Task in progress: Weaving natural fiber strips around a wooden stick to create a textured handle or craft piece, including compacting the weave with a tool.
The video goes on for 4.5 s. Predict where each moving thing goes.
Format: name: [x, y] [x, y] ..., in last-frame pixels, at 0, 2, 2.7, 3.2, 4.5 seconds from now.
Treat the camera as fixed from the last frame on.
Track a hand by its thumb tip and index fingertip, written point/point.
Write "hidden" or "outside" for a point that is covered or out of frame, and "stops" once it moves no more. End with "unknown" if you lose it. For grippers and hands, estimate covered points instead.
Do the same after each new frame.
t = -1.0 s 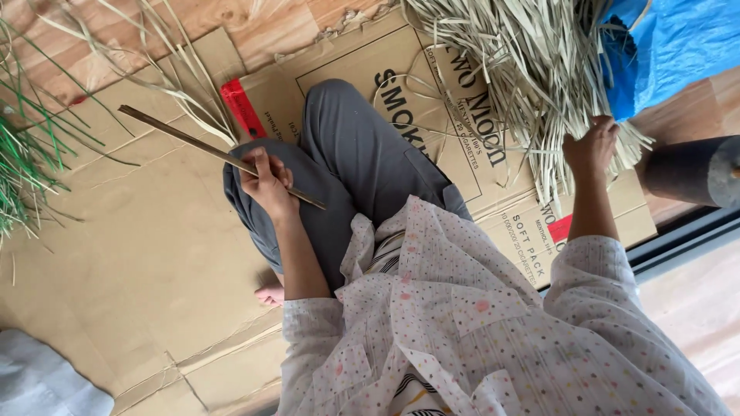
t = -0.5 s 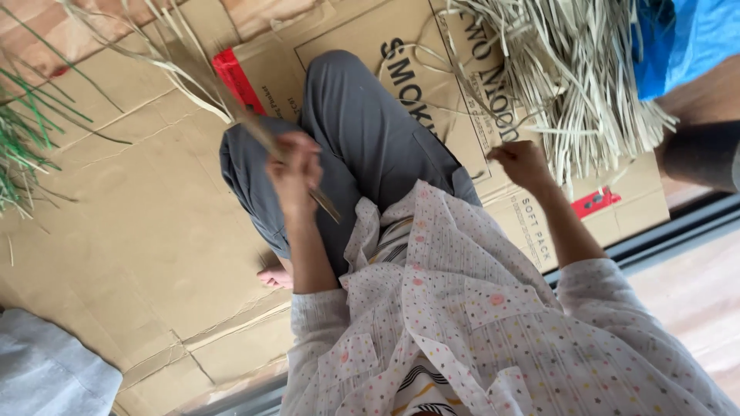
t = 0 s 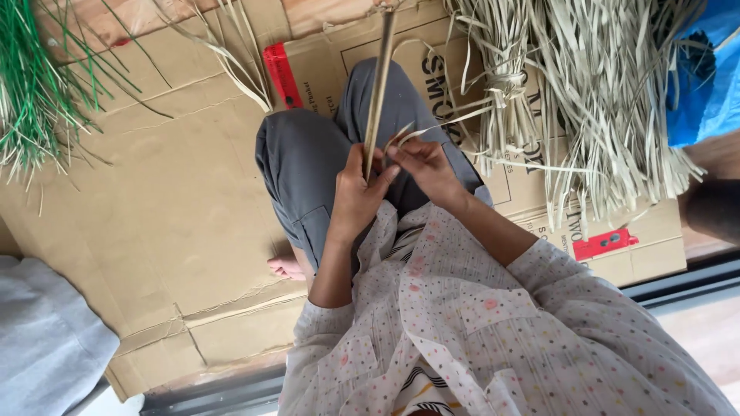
flat bamboo stick: [376, 110] [50, 363] [17, 342] outside [238, 146]
long pale fiber strips: [462, 118] [152, 263] [172, 263] [128, 166] [193, 166]
left hand: [395, 165]/[379, 153] [125, 339]/[127, 329] [94, 330]/[84, 320] outside [255, 172]/[277, 183]

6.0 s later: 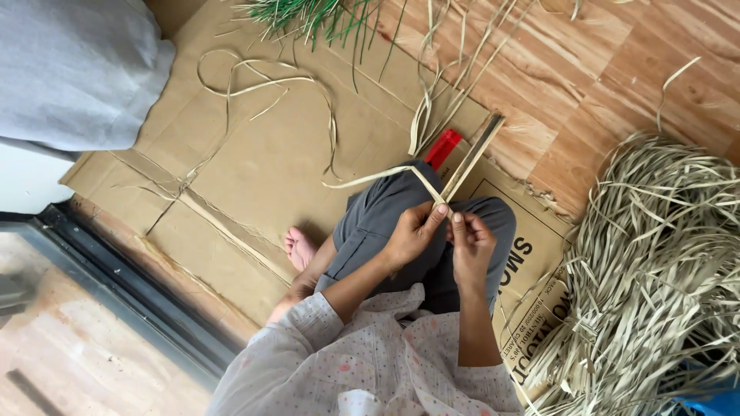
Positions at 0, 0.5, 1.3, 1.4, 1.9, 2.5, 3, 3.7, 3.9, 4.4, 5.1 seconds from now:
flat bamboo stick: [449, 193] [465, 198] [471, 209] [482, 229] [482, 238] [493, 253] [472, 216] [493, 229] [489, 231] [488, 229] [486, 213]
long pale fiber strips: [332, 144] [362, 141] [369, 144] [365, 141] [359, 149] [370, 146] [348, 169] [354, 164] [363, 179] [398, 170] [358, 189]
left hand: [448, 207]/[438, 231] [455, 218]/[451, 240] [469, 233]/[453, 245] [476, 248]/[453, 252] [477, 252]/[453, 273] [477, 266]/[451, 286] [475, 259]/[451, 256] [474, 245]/[461, 263] [472, 244]/[455, 268] [468, 245]/[449, 271] [474, 236]/[460, 253]
right hand: [457, 215]/[451, 218] [463, 223]/[458, 225] [481, 220]/[458, 229] [488, 226]/[473, 232] [489, 230]/[467, 250] [494, 213]/[475, 229] [518, 210]/[487, 231] [463, 237]/[482, 226] [492, 214]/[470, 232] [517, 213]/[496, 234] [486, 215]/[472, 234]

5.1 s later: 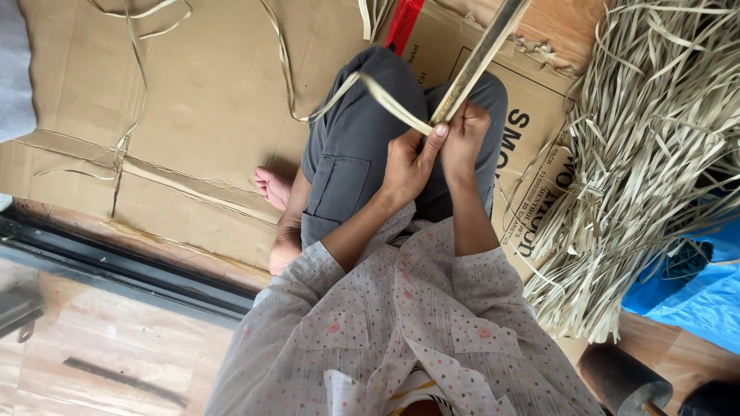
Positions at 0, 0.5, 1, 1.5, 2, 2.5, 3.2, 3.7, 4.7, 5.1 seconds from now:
flat bamboo stick: [453, 98] [483, 129] [453, 96] [473, 112] [452, 122] [475, 108] [460, 114] [437, 86] [387, 90] [441, 80]
long pale fiber strips: [295, 113] [320, 96] [323, 104] [306, 110] [320, 156] [326, 121] [348, 67] [307, 102] [326, 101] [327, 98]
left hand: [444, 132]/[434, 156] [460, 161]/[444, 188] [462, 159]/[440, 137] [454, 138]/[439, 167] [462, 146]/[451, 139] [464, 139]/[460, 150] [441, 147]/[429, 180] [451, 141]/[437, 128] [416, 93]/[413, 121] [450, 121]/[442, 129]
right hand: [458, 98]/[447, 126] [492, 72]/[485, 81] [488, 72]/[468, 106] [468, 85]/[454, 115] [520, 94]/[490, 132] [489, 94]/[464, 128] [522, 87]/[497, 122] [498, 106]/[476, 140] [499, 137]/[449, 109] [462, 111]/[458, 112]

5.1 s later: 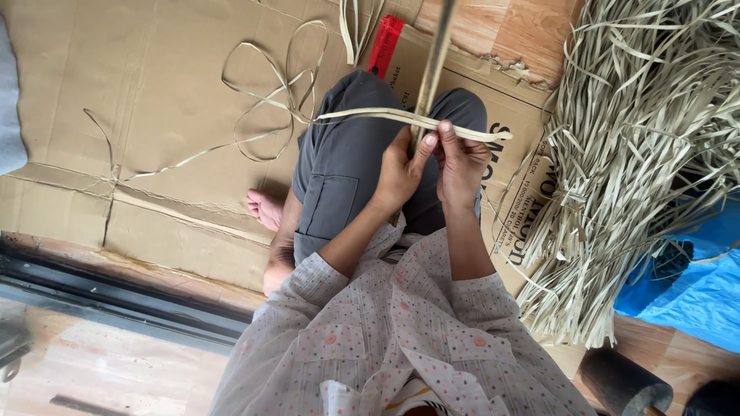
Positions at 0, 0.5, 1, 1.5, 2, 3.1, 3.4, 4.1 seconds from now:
flat bamboo stick: [425, 98] [440, 106] [423, 116] [437, 107] [424, 108] [371, 111] [438, 116] [441, 106]
long pale fiber strips: [318, 118] [322, 124] [337, 85] [324, 121] [323, 127] [327, 118] [323, 130] [339, 98]
left hand: [436, 136]/[429, 144] [434, 137]/[426, 166] [406, 137]/[405, 176] [416, 140]/[419, 128] [428, 130]/[428, 157] [371, 114]/[378, 148] [441, 137]/[433, 160] [426, 134]/[422, 173]
right hand: [447, 126]/[444, 127] [444, 122]/[434, 125] [477, 107]/[463, 119] [464, 114]/[455, 115] [438, 127]/[436, 125] [501, 112]/[488, 113] [462, 123]/[460, 120] [466, 118]/[451, 134]

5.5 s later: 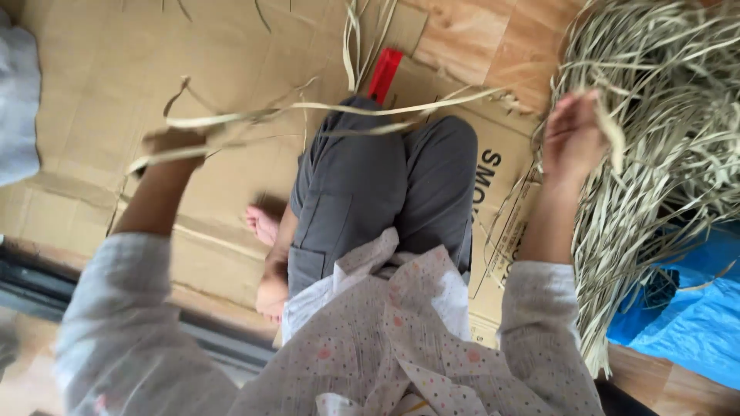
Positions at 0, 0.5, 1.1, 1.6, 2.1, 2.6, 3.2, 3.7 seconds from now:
flat bamboo stick: [168, 150] [264, 199] [372, 178] [434, 86] [441, 92] [448, 98] [474, 120] [364, 86]
long pale fiber strips: [335, 107] [369, 107] [410, 92] [387, 99] [392, 112] [394, 115] [392, 96] [393, 88]
left hand: [190, 144]/[213, 108] [269, 203]/[242, 217] [369, 194]/[364, 195] [429, 119]/[427, 149] [440, 128]/[439, 146] [444, 132]/[438, 149] [456, 151]/[439, 173] [368, 76]/[368, 103]
right hand: [600, 96]/[593, 88] [449, 78]/[441, 81] [488, 82]/[481, 97] [448, 126]/[446, 131] [454, 130]/[446, 132] [458, 135]/[451, 131] [458, 123]/[453, 126] [487, 115]/[482, 116]

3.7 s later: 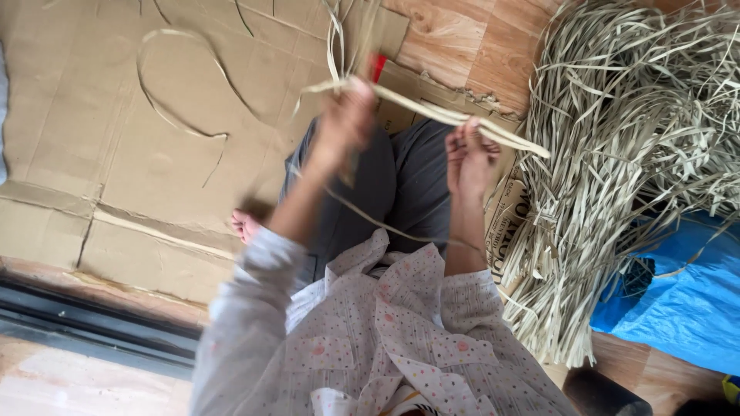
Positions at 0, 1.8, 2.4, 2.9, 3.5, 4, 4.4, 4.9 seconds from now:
flat bamboo stick: [360, 92] hidden hidden [399, 118] [397, 94] [267, 39] [360, 128] [392, 120]
long pale fiber strips: [387, 95] [412, 76] [312, 145] [358, 103] [348, 112] [341, 35] [332, 32] [333, 89]
right hand: [479, 121]/[474, 122] [612, 143]/[610, 145] [603, 137]/[601, 142] [468, 60]/[473, 55] [500, 124]/[494, 107] [464, 120]/[463, 113] [410, 125]/[407, 125] [397, 147]/[395, 145]

